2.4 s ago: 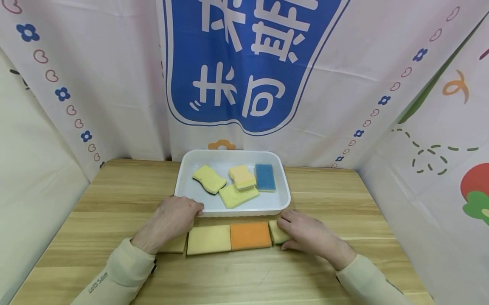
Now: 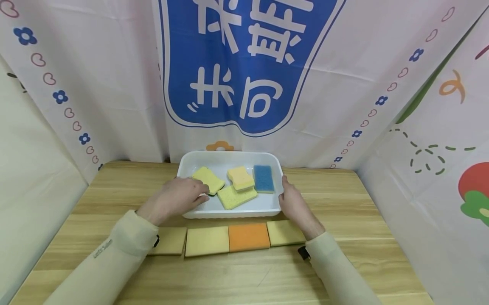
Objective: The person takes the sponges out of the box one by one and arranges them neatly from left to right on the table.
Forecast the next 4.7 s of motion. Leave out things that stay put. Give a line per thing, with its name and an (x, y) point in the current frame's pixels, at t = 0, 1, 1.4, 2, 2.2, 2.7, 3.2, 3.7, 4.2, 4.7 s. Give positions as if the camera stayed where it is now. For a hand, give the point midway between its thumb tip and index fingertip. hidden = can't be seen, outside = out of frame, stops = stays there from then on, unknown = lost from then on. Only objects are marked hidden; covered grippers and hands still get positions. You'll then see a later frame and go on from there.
wavy yellow sponge with dark backing: (209, 180) (210, 182) (210, 183) (207, 181) (207, 181) (203, 184) (197, 194) (190, 207) (179, 225) (165, 244)
left hand: (201, 199) (206, 185) (203, 186) (204, 184) (205, 184) (202, 187) (197, 195) (190, 209) (180, 228) (166, 246)

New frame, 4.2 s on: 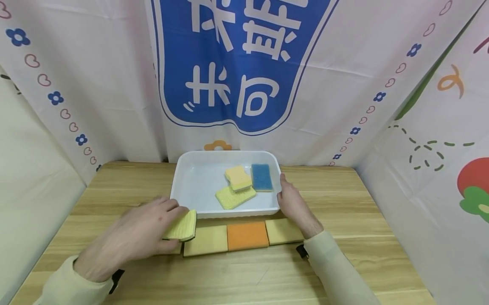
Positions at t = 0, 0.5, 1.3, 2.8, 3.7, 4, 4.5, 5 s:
wavy yellow sponge with dark backing: (176, 225) (162, 244) (156, 262) (151, 260) (162, 269) stops
left hand: (177, 228) (164, 246) (157, 263) (152, 261) (201, 218) (212, 206) (226, 194) (237, 188)

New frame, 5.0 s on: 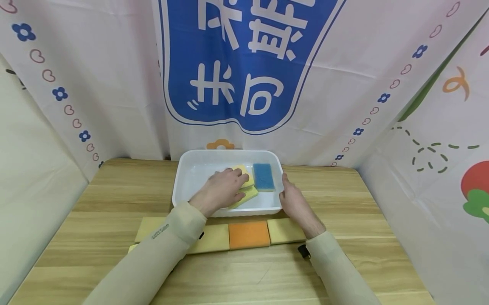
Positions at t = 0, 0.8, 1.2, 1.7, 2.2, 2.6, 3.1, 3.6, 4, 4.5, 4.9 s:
wavy peach-yellow sponge: (242, 175) (240, 174) (241, 179) (239, 177) (233, 178) (232, 183) (228, 192) (226, 203) (226, 209) (228, 227) (221, 241)
left hand: (239, 187) (246, 185) (242, 183) (234, 175) (228, 176) (226, 182) (221, 191) (217, 204) (217, 212) (207, 231) (198, 245)

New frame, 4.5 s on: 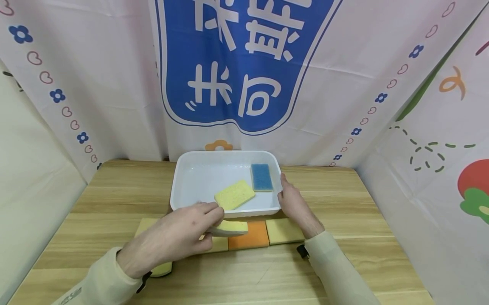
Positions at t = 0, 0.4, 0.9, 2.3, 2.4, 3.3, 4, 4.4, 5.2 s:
wavy peach-yellow sponge: (226, 228) (219, 241) (212, 253) (204, 251) (204, 252) (205, 258) stops
left hand: (205, 231) (197, 246) (187, 259) (189, 251) (191, 253) (192, 265) (197, 237) (190, 216) (188, 218)
right hand: (275, 181) (275, 181) (275, 181) (275, 181) (275, 181) (275, 181) (275, 181) (275, 181) (253, 182)

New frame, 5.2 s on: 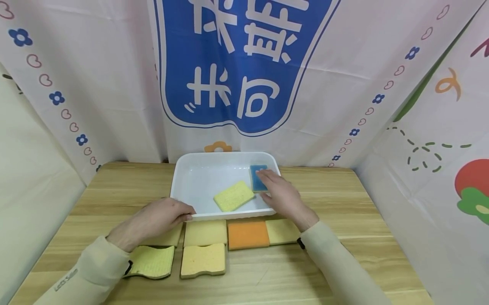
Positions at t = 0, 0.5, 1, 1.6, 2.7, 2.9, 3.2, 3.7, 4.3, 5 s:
rectangular lemon-yellow sponge: (234, 196) (234, 196) (233, 198) (237, 200) (244, 201) (246, 207) (247, 219) (249, 241) (252, 262) (252, 256)
right hand: (252, 184) (235, 194) (229, 198) (232, 201) (241, 204) (243, 209) (244, 219) (246, 240) (248, 262) (246, 257)

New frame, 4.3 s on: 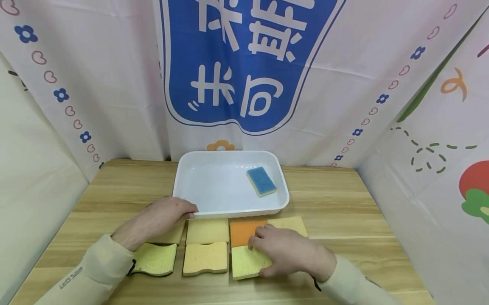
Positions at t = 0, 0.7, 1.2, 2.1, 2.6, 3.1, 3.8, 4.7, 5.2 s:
blue-topped sponge: (261, 181) (261, 181) (261, 181) (261, 181) (261, 181) (261, 180) (259, 181) (255, 187) (258, 193)
right hand: (250, 261) (248, 256) (245, 258) (241, 205) (244, 191) (247, 183) (247, 185) (249, 190) (254, 197)

